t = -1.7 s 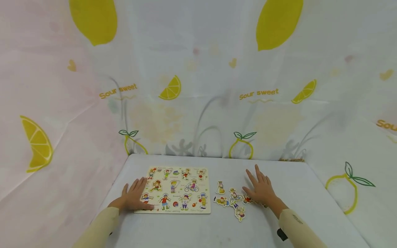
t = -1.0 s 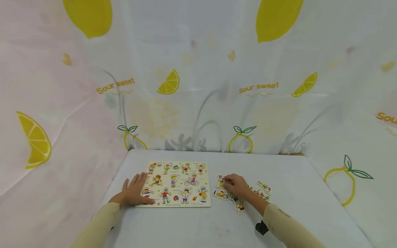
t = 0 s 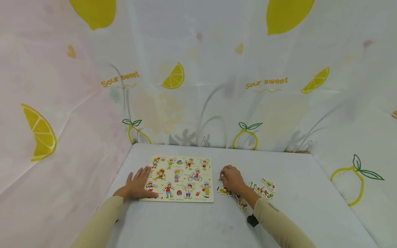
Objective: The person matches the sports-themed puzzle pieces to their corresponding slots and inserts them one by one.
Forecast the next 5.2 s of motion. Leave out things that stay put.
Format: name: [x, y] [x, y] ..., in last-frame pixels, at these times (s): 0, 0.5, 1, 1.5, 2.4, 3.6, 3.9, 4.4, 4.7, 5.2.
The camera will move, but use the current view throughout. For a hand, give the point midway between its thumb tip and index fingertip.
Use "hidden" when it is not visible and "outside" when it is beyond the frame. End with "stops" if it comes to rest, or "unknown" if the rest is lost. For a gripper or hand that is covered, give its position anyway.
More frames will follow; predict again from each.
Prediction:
puzzle piece of blond child in yellow and purple: [221, 177] [220, 172] [212, 169] [192, 174] [177, 177] stops
right hand: [218, 177] [217, 174] [207, 170] [187, 173] [171, 177] [197, 163] [208, 161] [221, 163] [226, 164] [224, 176]

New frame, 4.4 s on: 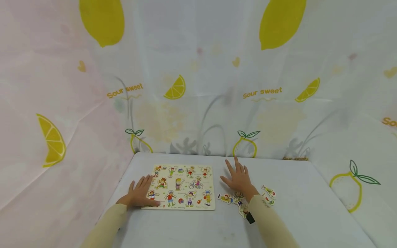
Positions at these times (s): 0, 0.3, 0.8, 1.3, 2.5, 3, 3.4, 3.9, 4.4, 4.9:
puzzle piece of basketball player: [226, 198] [226, 198] [226, 198] [225, 197] [223, 190] [210, 196] stops
right hand: [221, 169] [226, 170] [224, 182] [224, 200] [219, 190] [207, 194] [204, 197] [203, 198] [209, 186] [244, 177]

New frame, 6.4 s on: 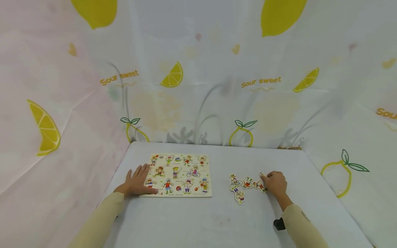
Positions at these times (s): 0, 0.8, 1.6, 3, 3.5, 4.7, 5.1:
puzzle piece of child in green shirt: [264, 178] [267, 175] [229, 156] [170, 160] stops
right hand: [262, 179] [269, 176] [227, 153] [164, 161] [163, 161] [210, 151] [244, 159]

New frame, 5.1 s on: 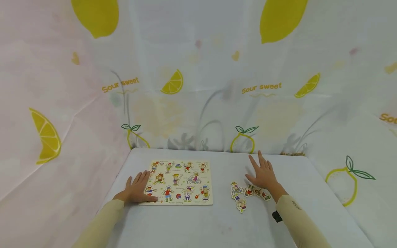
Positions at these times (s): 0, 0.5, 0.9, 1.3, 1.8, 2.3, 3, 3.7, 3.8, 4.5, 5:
puzzle piece of cyclist: [237, 189] [237, 189] [237, 189] [237, 189] [236, 188] [236, 186] [234, 182] [209, 176] [203, 177] [195, 177] [195, 178]
right hand: [245, 165] [257, 168] [248, 172] [234, 182] [233, 191] [232, 189] [231, 184] [205, 178] [201, 178] [189, 178] [190, 174]

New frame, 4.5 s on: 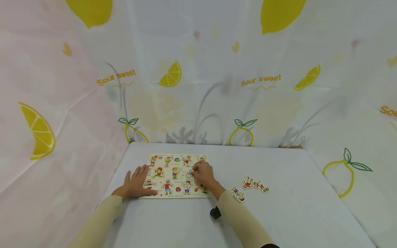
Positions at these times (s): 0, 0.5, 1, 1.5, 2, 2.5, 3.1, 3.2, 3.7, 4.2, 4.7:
puzzle piece of skater in red shirt: hidden hidden hidden hidden hidden [249, 183] [248, 183] [247, 181] [243, 176] [234, 174] [193, 176]
right hand: [188, 172] [189, 168] [195, 164] [216, 165] [237, 166] [245, 180] [244, 182] [243, 181] [241, 178] [230, 175] [188, 177]

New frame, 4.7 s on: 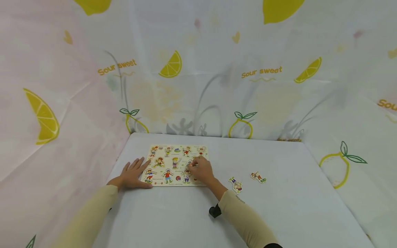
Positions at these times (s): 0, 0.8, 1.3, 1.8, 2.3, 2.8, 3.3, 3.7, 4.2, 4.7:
puzzle piece of skater in red shirt: [192, 167] [168, 175] stops
puzzle piece of child in white top and purple shorts: [236, 185] [236, 185] [236, 185] [236, 185] [236, 183] [236, 182] [235, 182] [224, 174] [195, 174] [188, 176]
right hand: [187, 168] [163, 177] [163, 177] [189, 163] [216, 167] [231, 182] [233, 184] [222, 173] [191, 174] [183, 176]

